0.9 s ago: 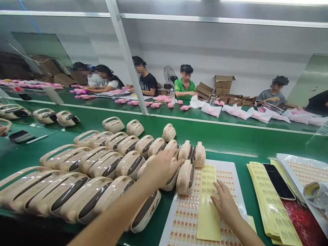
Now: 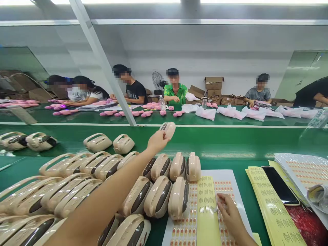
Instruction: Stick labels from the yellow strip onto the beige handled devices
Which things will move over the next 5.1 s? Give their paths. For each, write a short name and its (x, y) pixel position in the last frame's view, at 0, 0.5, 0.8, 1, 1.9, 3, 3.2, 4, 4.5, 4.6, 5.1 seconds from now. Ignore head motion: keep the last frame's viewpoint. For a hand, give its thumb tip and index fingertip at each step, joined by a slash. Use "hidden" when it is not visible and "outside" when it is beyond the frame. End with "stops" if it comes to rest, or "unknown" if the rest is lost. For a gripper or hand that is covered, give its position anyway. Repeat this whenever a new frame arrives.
beige handled device: (167, 131) (202, 186) outside outside outside (205, 233) (210, 229) (211, 227) (219, 200) (215, 180) (207, 167)
left hand: (170, 140)/(167, 139) (205, 232)/(213, 227) unknown
right hand: (218, 202)/(215, 196) (222, 186)/(219, 171) (213, 217)/(202, 209) (217, 204)/(213, 204) (215, 215)/(213, 217) (227, 212)/(230, 214) (217, 227)/(222, 228) (222, 217)/(223, 221) (233, 191)/(234, 179) (227, 176)/(231, 162) (206, 158)/(212, 149)

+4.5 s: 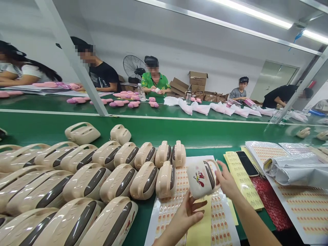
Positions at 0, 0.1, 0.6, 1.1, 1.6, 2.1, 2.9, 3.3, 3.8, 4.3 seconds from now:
beige handled device: (201, 178) (199, 163) (190, 154) (190, 154) (192, 153) stops
beige handled device: (120, 134) (120, 134) (120, 134) (122, 126) (172, 144) (188, 187) (181, 215) (187, 209) (190, 205) (195, 193)
yellow label strip: (202, 213) (202, 213) (202, 213) (202, 213) (202, 213) (202, 213) (202, 213) (202, 213) (208, 211) (215, 224)
left hand: (197, 208)/(198, 185) (196, 214)/(196, 190) (119, 132)/(118, 130) (137, 125)/(136, 119) (180, 179)/(193, 174) (171, 205)/(183, 189) (169, 205)/(180, 197) (179, 196)/(182, 188) (183, 191)/(185, 188) (190, 181)/(189, 177)
right hand: (213, 169)/(214, 161) (208, 158)/(213, 147) (191, 146)/(196, 138) (192, 147)/(197, 139) (190, 147)/(197, 136) (202, 168)/(207, 149) (203, 193)/(205, 195) (206, 191)/(208, 195) (204, 198)/(207, 199) (209, 200)/(214, 201)

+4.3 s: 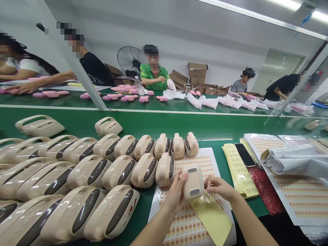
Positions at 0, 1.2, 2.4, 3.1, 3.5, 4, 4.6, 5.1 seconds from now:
beige handled device: (193, 182) (193, 184) hidden (177, 211) (182, 213) (183, 213) (184, 214) (182, 218)
yellow label strip: (209, 208) (209, 209) (202, 187) (205, 190) stops
right hand: (206, 188)/(211, 189) (193, 174)/(198, 176) (211, 192)/(205, 184) (222, 223)/(222, 230) (195, 220)/(199, 226) (199, 215)/(198, 226) (192, 215)/(200, 192) (204, 204)/(202, 185)

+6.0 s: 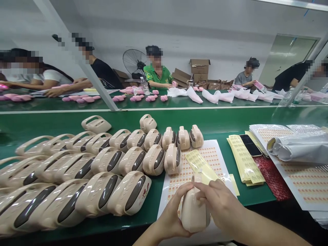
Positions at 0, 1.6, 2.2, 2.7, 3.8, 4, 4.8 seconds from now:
beige handled device: (196, 137) (195, 140) (201, 177) (195, 187) (196, 188) (197, 188) (200, 197)
beige handled device: (195, 206) (223, 122) stops
yellow label strip: (203, 170) hidden (190, 162) stops
right hand: (205, 201)/(191, 187) (197, 130)/(200, 122) (209, 161)/(205, 163) (225, 214)/(217, 209) (213, 190)/(209, 200) (209, 187)/(213, 192) (212, 182)/(212, 169)

